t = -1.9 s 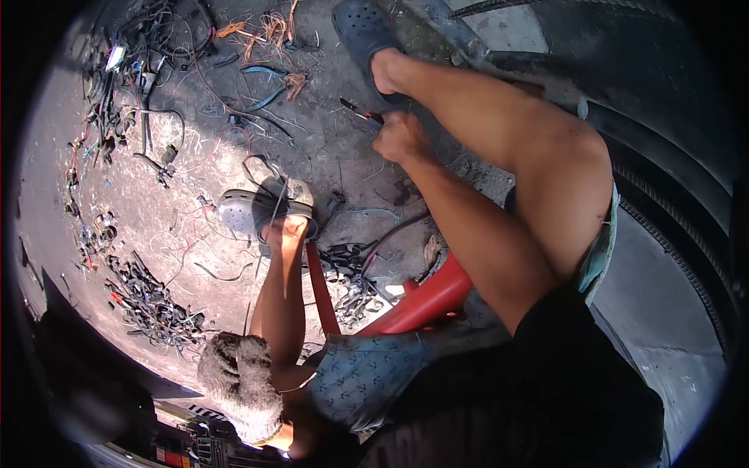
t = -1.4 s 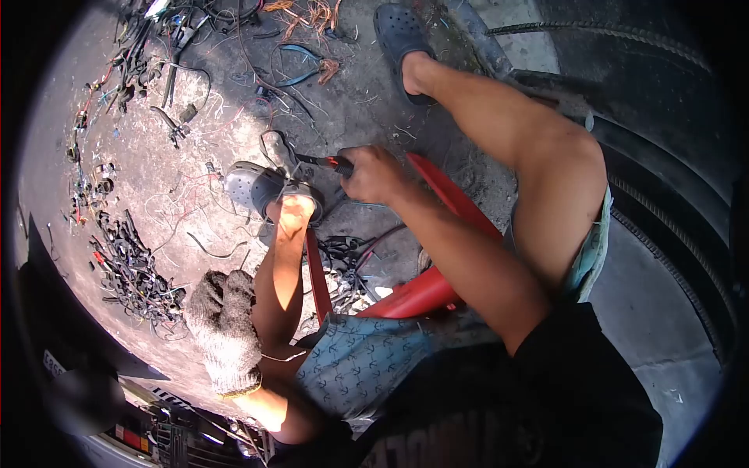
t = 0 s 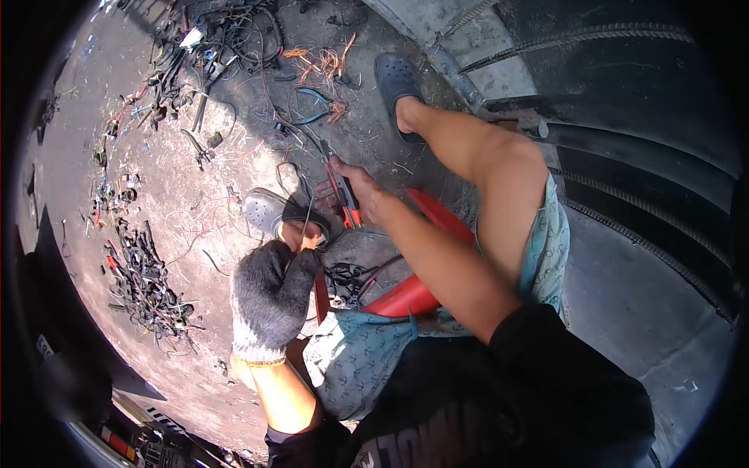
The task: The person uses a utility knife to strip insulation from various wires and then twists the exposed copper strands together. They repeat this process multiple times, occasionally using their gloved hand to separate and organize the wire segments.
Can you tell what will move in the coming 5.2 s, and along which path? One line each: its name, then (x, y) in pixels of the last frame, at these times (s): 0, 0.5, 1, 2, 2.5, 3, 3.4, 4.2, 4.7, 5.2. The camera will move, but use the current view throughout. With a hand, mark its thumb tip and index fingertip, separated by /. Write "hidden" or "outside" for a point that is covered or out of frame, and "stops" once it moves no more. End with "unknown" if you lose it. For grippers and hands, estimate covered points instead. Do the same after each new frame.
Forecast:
orange and black utility knife: (342, 190) (420, 112) (402, 190) (515, 143) (495, 145) (467, 158) (489, 156) (509, 132) (504, 129) (480, 135)
thin white insulated copper wire: (308, 216) (296, 187) (395, 276) (381, 131) (413, 162) (401, 194) (431, 170) (438, 146) (437, 161) (430, 180)
left hand: (305, 255)/(293, 276) (264, 277)/(256, 300) (419, 366)/(401, 379) (309, 159)/(285, 156) (383, 146)/(356, 141) (362, 172)/(346, 172) (377, 145)/(368, 141) (335, 118)/(341, 112) (254, 135)/(270, 140) (254, 136)/(272, 146)
right hand: (332, 168)/(329, 184) (408, 81)/(400, 83) (386, 165)/(373, 169) (500, 142)/(506, 129) (495, 152)/(495, 142) (461, 175)/(465, 165) (485, 167)/(488, 155) (498, 130)/(501, 128) (489, 131)/(495, 132) (472, 139)/(474, 135)

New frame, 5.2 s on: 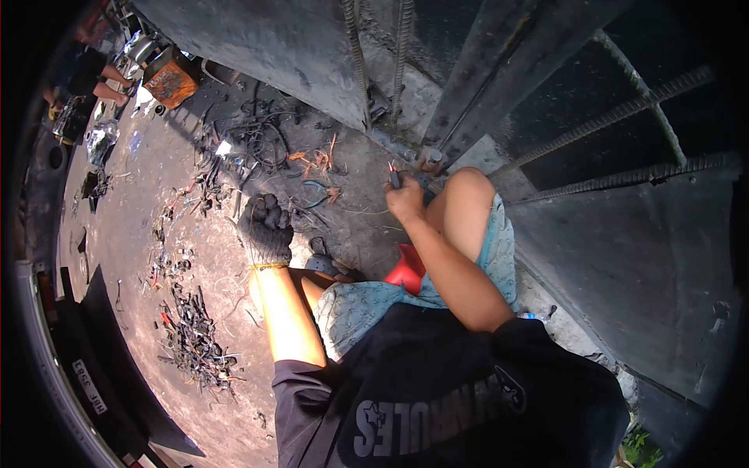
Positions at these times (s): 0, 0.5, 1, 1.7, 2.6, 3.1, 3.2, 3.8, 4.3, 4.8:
orange and black utility knife: (394, 178) (383, 191) (377, 194) (382, 183) (369, 185) (378, 186) (383, 184) (400, 154) (407, 139) (405, 163)
thin white insulated copper wire: (351, 212) (346, 211) (341, 199) (397, 163) (376, 217) (367, 234) (369, 231) (368, 189) (385, 167) (401, 149)
left hand: (252, 199)/(257, 201) (260, 198)/(264, 201) (308, 195)/(311, 191) (339, 196)/(341, 186) (355, 182)/(357, 180) (360, 188)/(354, 188) (362, 184)/(355, 183) (368, 139)/(368, 136) (380, 124)/(383, 128) (382, 133)/(379, 140)
right hand: (386, 182)/(393, 179) (366, 185)/(370, 187) (358, 189)/(348, 189) (360, 188)/(362, 186) (353, 199)/(358, 196) (371, 192)/(376, 197) (375, 188)/(380, 193) (393, 154)/(401, 149) (397, 142)/(397, 138) (395, 155)/(395, 155)

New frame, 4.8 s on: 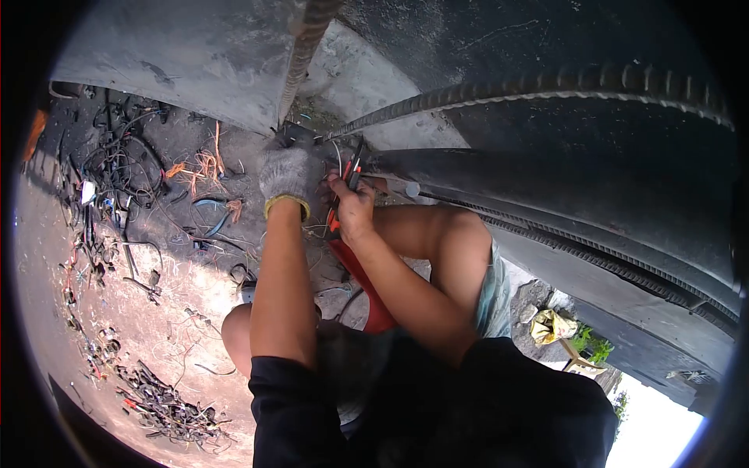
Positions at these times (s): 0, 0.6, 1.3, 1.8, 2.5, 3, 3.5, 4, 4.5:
orange and black utility knife: (349, 183) (332, 201) (333, 196) (340, 176) (336, 181) (344, 174) (335, 165) (328, 164) (330, 170)
thin white insulated copper wire: (337, 158) (333, 150) (327, 155) (325, 173) (319, 174) (315, 185) (310, 158) (315, 174) (318, 182)
left hand: (304, 137)/(296, 143) (309, 169)/(305, 170) (319, 173)/(317, 178) (304, 166)/(304, 172) (316, 161)/(313, 153) (316, 164)/(309, 158) (314, 164)/(313, 165) (302, 157)/(301, 157) (317, 158)/(315, 150)
right hand: (332, 172)/(330, 170) (341, 169)/(330, 186) (335, 172)/(325, 175) (323, 170)/(323, 173) (319, 174)/(321, 175) (323, 173)/(325, 166) (315, 154)/(319, 153) stops

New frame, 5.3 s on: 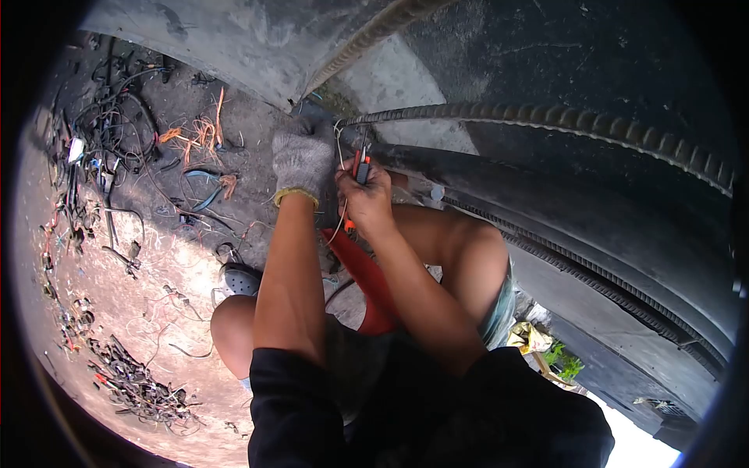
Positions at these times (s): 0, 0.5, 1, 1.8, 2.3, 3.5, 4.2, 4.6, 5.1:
orange and black utility knife: (360, 173) (367, 169) (374, 165) (365, 166) (366, 155) (404, 308) (442, 294) (432, 300) (435, 305)
thin white insulated copper wire: (341, 158) (342, 149) (343, 139) (340, 150) (340, 140) (301, 367) (395, 333) (396, 326) (406, 328)
left hand: (322, 124)/(316, 124) (317, 126)/(327, 124) (310, 119)/(315, 117) (317, 121)/(313, 127) (318, 121)/(304, 127) (254, 405)/(266, 367) (376, 377)/(360, 352) (380, 364)/(371, 344) (396, 374)/(392, 353)
right hand: (337, 173)/(340, 167) (344, 160)/(346, 162) (354, 158)/(356, 175) (348, 162)/(348, 169) (344, 148)/(343, 161) (380, 316)/(369, 310) (432, 296)/(424, 289) (421, 303)/(416, 294) (417, 316)/(412, 302)

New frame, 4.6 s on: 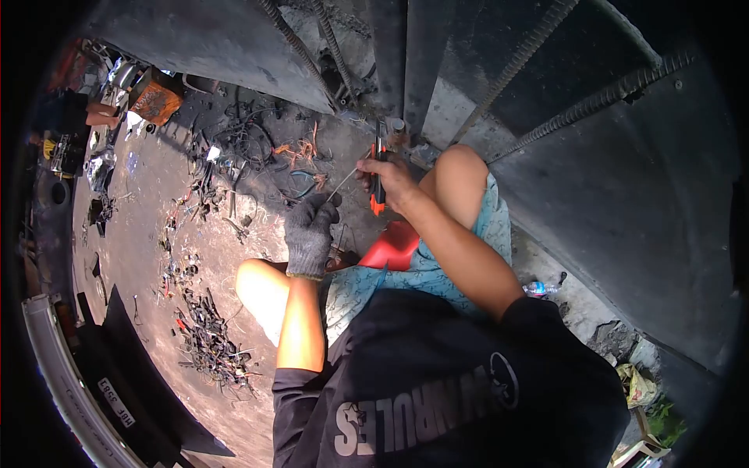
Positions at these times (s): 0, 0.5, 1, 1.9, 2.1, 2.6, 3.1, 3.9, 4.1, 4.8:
orange and black utility knife: (377, 173) (373, 171) (388, 155) (354, 190) (356, 192) (354, 204) (358, 205) (362, 246) (384, 251) (410, 243)
thin white insulated copper wire: (344, 181) (347, 180) (353, 171) (296, 149) (296, 150) (312, 152) (308, 216) (322, 248) (354, 260) (379, 235)
left hand: (331, 209)/(332, 200) (342, 224)/(349, 216) (341, 224)/(341, 205) (303, 201)/(307, 182) (323, 203)/(325, 187) (318, 208)/(317, 199) (230, 215)/(239, 202) (294, 219)/(291, 217) (300, 232)/(303, 244) (274, 205)/(261, 199)
right hand: (358, 164)/(360, 163) (351, 168)/(353, 164) (367, 146)/(372, 147) (328, 199)/(335, 195) (331, 200)/(338, 199) (331, 210)/(338, 212) (343, 225)/(353, 226) (345, 274)/(361, 269) (360, 269)/(377, 270) (382, 254)/(398, 254)

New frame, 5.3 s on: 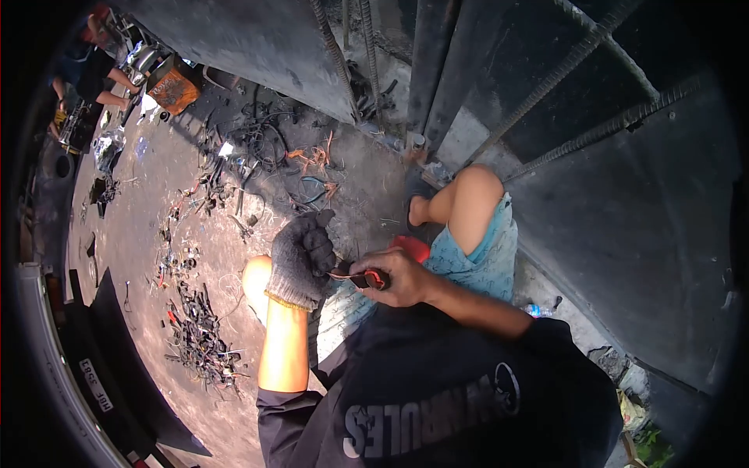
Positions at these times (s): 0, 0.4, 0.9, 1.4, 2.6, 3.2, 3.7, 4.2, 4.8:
orange and black utility knife: (367, 277) (374, 206) (362, 206) (366, 219) (344, 241) (334, 244) (335, 244) (353, 227) (377, 185)
thin white insulated copper wire: (343, 274) (345, 222) (332, 208) (341, 217) (331, 237) (328, 229) (331, 228) (325, 225) (330, 230)
left hand: (310, 220)/(331, 214) (316, 226)/(332, 225) (329, 222)/(324, 206) (320, 224)/(325, 239) (331, 249)/(323, 263) (336, 265)/(333, 266) (337, 261)/(332, 267) (328, 257)/(320, 267) (350, 275)/(337, 275)
right hand: (362, 289)/(357, 273) (351, 213)/(349, 215) (336, 198)/(344, 200) (342, 213)/(347, 214) (337, 250)/(340, 244) (348, 260)/(338, 241) (343, 259)/(343, 243) (354, 230)/(355, 221) (365, 182)/(374, 185)

